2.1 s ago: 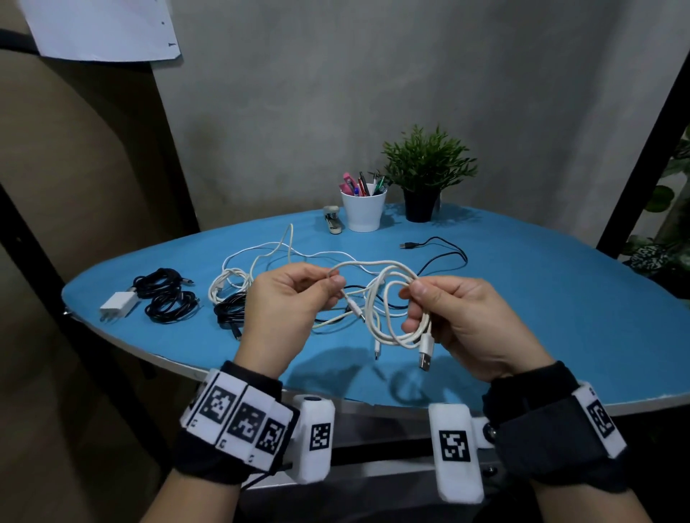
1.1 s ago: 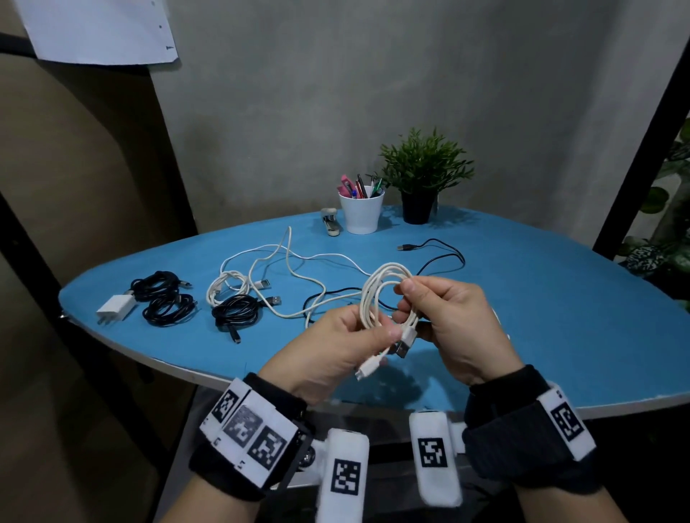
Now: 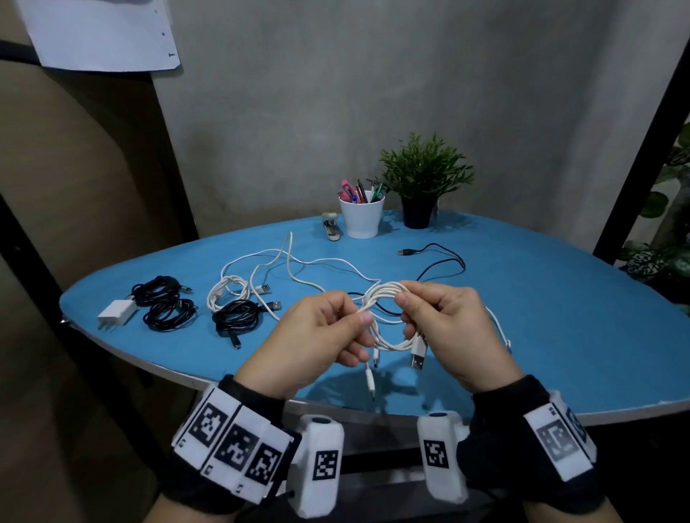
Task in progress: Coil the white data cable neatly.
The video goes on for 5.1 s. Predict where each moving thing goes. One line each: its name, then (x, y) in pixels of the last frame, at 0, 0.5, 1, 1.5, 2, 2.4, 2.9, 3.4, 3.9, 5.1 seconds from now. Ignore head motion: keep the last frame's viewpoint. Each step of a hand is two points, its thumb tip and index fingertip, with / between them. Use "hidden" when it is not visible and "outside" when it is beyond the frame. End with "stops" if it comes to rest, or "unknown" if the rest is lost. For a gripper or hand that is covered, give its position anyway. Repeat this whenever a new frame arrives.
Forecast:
coiled white USB cable: (388, 315) (371, 314) (384, 295) (368, 307) (382, 303) (381, 301) (379, 304) (384, 297) (386, 303) (372, 303)
left hand: (368, 313)/(361, 327) (327, 272)/(328, 288) (341, 322)/(343, 326) (323, 275)/(312, 277) (355, 294)/(339, 290) (384, 309)/(363, 283) (384, 323)/(379, 312) (395, 334)/(373, 309) (392, 370)/(382, 345) (355, 279)/(369, 288)
right hand: (396, 294)/(385, 285) (385, 320)/(372, 315) (403, 293)/(395, 285) (386, 305)/(373, 300) (398, 298)/(386, 290) (394, 297)/(384, 290) (393, 300)/(383, 292) (401, 291)/(394, 283) (399, 288)/(394, 268) (388, 295)/(371, 282)

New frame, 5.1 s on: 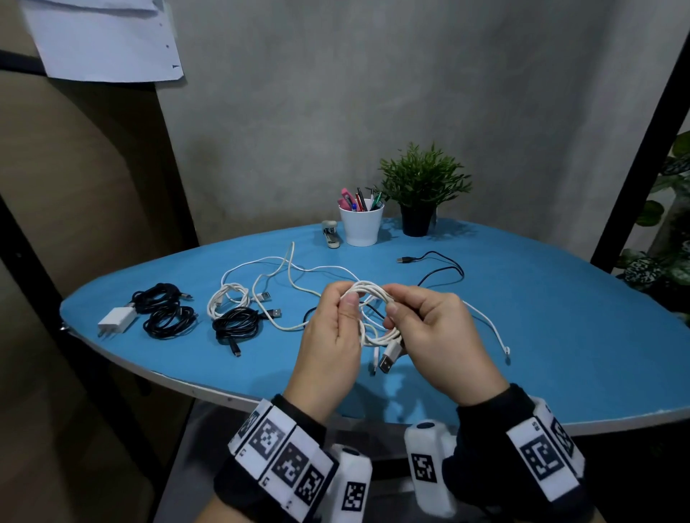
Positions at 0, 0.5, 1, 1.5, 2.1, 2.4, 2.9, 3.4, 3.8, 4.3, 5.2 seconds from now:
coiled white USB cable: (372, 312) (379, 309) (383, 315) (392, 308) (388, 293) (392, 296) (381, 295) (370, 304) (361, 318) (365, 320) (364, 326)
left hand: (355, 287)/(369, 296) (377, 303)/(388, 325) (380, 351)/(377, 342) (359, 343)/(362, 345) (366, 314)/(356, 314) (382, 332)/(380, 327) (373, 314)/(372, 309) (379, 332)/(380, 323) (382, 349)/(384, 342) (378, 298)/(370, 298) (357, 288)/(356, 315)
right hand: (387, 304)/(371, 290) (392, 300)/(378, 303) (395, 297)/(386, 297) (408, 290)/(397, 282) (404, 281)/(392, 272) (404, 283)/(395, 274) (395, 289)/(386, 276) (389, 300)/(388, 296) (380, 316)/(376, 315) (379, 322)/(381, 341) (368, 340)/(374, 306)

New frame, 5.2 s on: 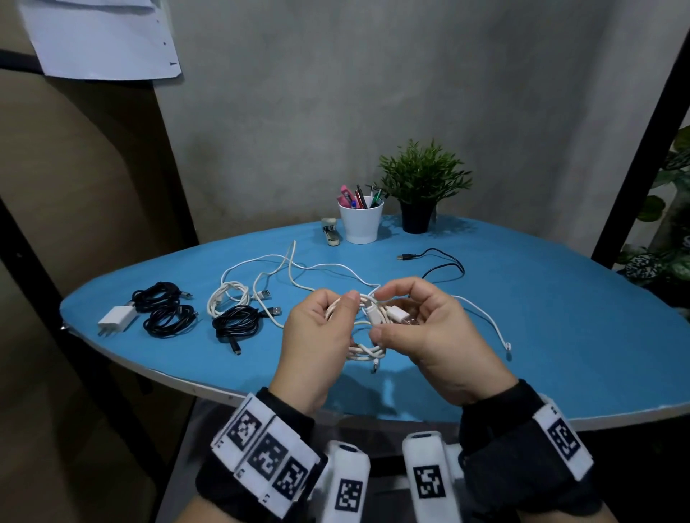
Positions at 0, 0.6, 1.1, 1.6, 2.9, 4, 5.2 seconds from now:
coiled white USB cable: (364, 324) (358, 323) (364, 321) (375, 318) (381, 308) (370, 316) (377, 333)
left hand: (356, 286)/(356, 313) (348, 291)/(345, 310) (355, 296)/(352, 313) (366, 301)/(368, 304) (376, 286)/(376, 280) (368, 303)/(360, 300) (367, 300)/(370, 283)
right hand: (368, 338)/(374, 303) (360, 333)/(366, 328) (375, 306)/(377, 307) (384, 291)/(394, 281) (386, 285)/(383, 283) (381, 306)/(383, 297) (382, 312)/(386, 307)

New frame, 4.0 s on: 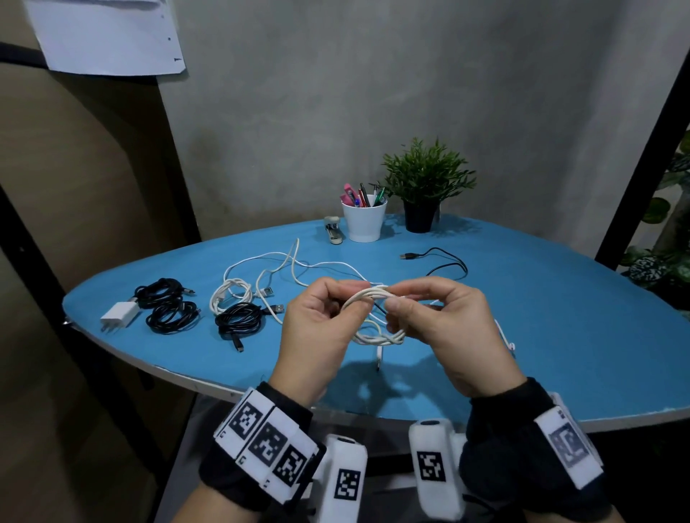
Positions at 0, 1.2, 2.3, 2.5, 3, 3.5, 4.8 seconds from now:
coiled white USB cable: (374, 315) (380, 331) (378, 321) (373, 322) (376, 333) (387, 318) (364, 338)
left hand: (372, 301)/(365, 299) (371, 298)/(374, 281) (338, 290)/(360, 309) (365, 312)/(357, 304) (335, 283)/(334, 262) (375, 312)/(377, 317) (335, 273)/(322, 259)
right hand: (385, 304)/(387, 296) (386, 311)/(390, 306) (390, 302)/(395, 306) (386, 305)/(391, 306) (389, 316)/(394, 320) (396, 300)/(402, 305) (375, 322)/(380, 324)

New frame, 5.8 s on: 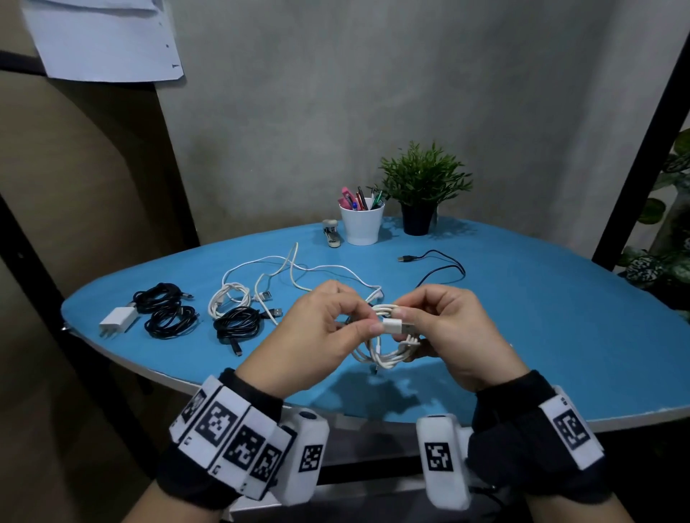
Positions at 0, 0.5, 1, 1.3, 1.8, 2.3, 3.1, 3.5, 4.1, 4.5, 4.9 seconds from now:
coiled white USB cable: (385, 335) (379, 343) (369, 342) (373, 339) (370, 335) (365, 334) (368, 331) (367, 334) (362, 330) (359, 325) (372, 322)
left hand: (388, 324)/(382, 330) (379, 323)/(348, 324) (360, 301)/(361, 293) (370, 323)/(368, 304) (367, 326)/(360, 312) (358, 304)/(360, 291) (362, 307)/(366, 284) (359, 301)/(373, 288) (353, 297)/(358, 288) (334, 277)/(343, 278) (344, 287)/(349, 267)
right hand: (390, 313)/(394, 314) (380, 318)/(381, 320) (385, 327)/(377, 320) (386, 317)/(381, 311) (379, 321)/(373, 312) (377, 322)/(375, 313) (378, 313)/(381, 311) (373, 311)/(377, 311) (371, 306)/(366, 307) (375, 307)/(371, 304) (383, 299)/(381, 298)

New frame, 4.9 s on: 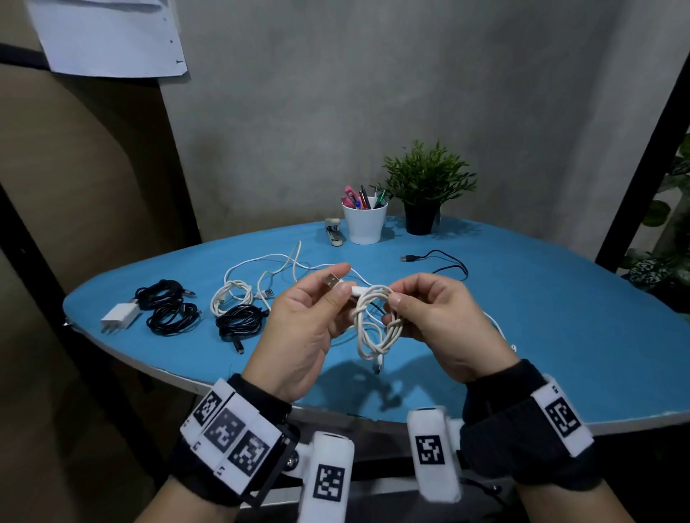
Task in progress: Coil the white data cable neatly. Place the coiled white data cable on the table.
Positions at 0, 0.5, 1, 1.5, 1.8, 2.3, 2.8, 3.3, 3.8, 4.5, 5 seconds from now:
coiled white USB cable: (376, 321) (372, 328) (382, 316) (384, 336) (385, 333) (382, 345) (360, 346) (241, 321) (259, 339) (291, 323) (291, 323)
loose white data cable: (295, 269) (295, 269) (295, 269) (295, 269) (295, 269) (295, 269) (295, 269) (295, 269) (296, 273) (337, 242) (338, 239)
left hand: (348, 285)/(353, 266) (342, 287)/(348, 274) (350, 291)/(345, 276) (362, 295)/(360, 287) (366, 290)/(351, 312) (363, 297)/(360, 322) (348, 343)/(337, 315) (232, 308)/(223, 304) (254, 328)/(248, 322) (311, 241)/(301, 207) (341, 213)/(349, 217)
right hand: (388, 298)/(386, 298) (374, 310)/(373, 295) (388, 291)/(387, 293) (377, 311)/(373, 306) (376, 307)/(375, 300) (371, 321)/(375, 319) (364, 322)/(365, 322) (290, 309)/(285, 306) (307, 262)/(311, 268) (387, 201)/(385, 202) (403, 261)/(396, 263)

